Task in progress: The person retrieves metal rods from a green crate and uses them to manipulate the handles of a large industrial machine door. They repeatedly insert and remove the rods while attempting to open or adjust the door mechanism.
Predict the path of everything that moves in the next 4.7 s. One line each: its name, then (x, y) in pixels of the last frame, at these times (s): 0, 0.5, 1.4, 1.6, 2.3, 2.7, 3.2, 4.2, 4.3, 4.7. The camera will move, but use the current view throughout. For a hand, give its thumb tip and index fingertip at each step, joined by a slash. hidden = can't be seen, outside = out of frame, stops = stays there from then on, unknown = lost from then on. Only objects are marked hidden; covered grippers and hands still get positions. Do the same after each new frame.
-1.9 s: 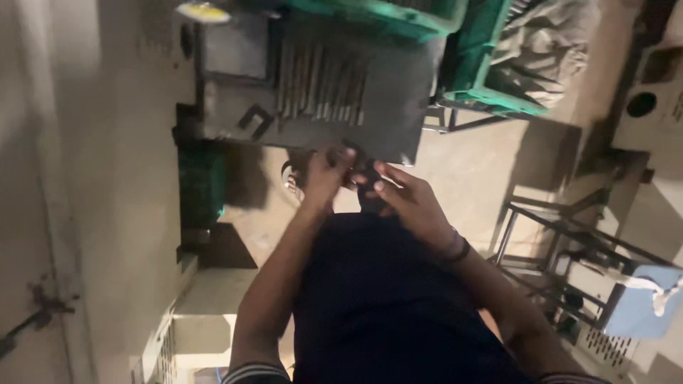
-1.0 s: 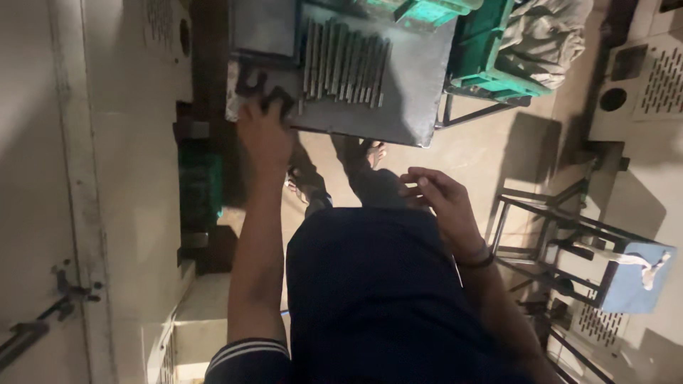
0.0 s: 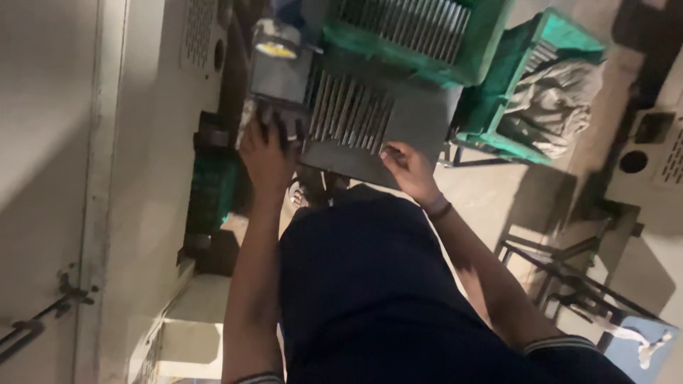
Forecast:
metal rod: (395, 156) (382, 165) (391, 207) (374, 230) (185, 263) outside outside outside outside outside
black U-shaped snap gauge: (292, 126) (271, 155) (271, 155) (271, 155) hidden hidden hidden hidden hidden hidden
white sliding machine door with torn sticker: (48, 139) (48, 139) (48, 139) (48, 139) (48, 139) (48, 139) outside outside outside outside
left hand: (293, 144)/(272, 117) (228, 218)/(214, 212) (216, 335)/(202, 334) (210, 334)/(193, 334) outside outside outside outside outside outside
right hand: (384, 157)/(387, 145) (381, 149)/(394, 143) (380, 179)/(382, 179) (362, 198)/(363, 196) (177, 275)/(173, 264) outside outside outside outside outside

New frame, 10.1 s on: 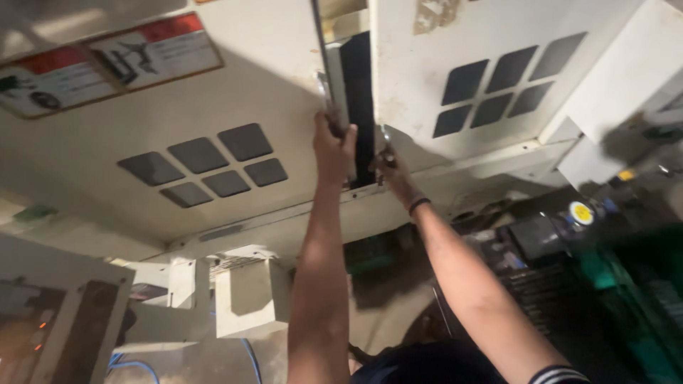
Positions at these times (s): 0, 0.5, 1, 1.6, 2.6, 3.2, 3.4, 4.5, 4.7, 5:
white sliding machine door with torn sticker: (480, 62) (479, 61) (478, 58) (476, 67) (479, 54) (484, 46) (482, 51) (476, 40) (478, 42) (479, 44)

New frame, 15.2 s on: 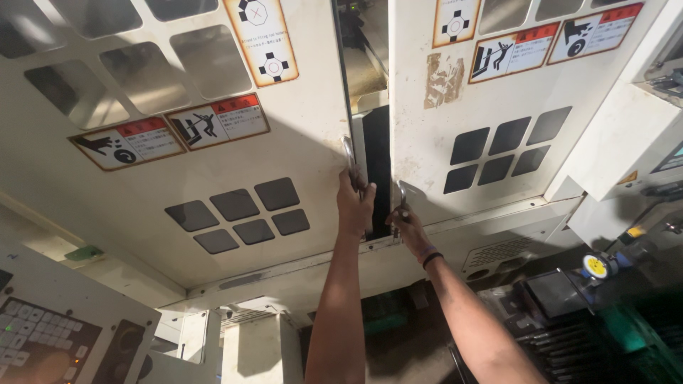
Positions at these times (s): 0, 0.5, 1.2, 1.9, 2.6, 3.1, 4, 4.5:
metal rod: (404, 215) (404, 216) (404, 216) (404, 217) (407, 217) (407, 219) (406, 225) (406, 230)
white sliding machine door with torn sticker: (487, 106) (486, 106) (485, 107) (486, 112) (488, 113) (485, 117) (484, 124) (495, 125)
right hand: (393, 211)/(389, 218) (394, 212)/(390, 217) (394, 212)/(391, 216) (394, 215)/(393, 216) (396, 217)/(395, 218) (397, 216)/(395, 221) (396, 221)/(395, 225) (395, 228)/(395, 227)

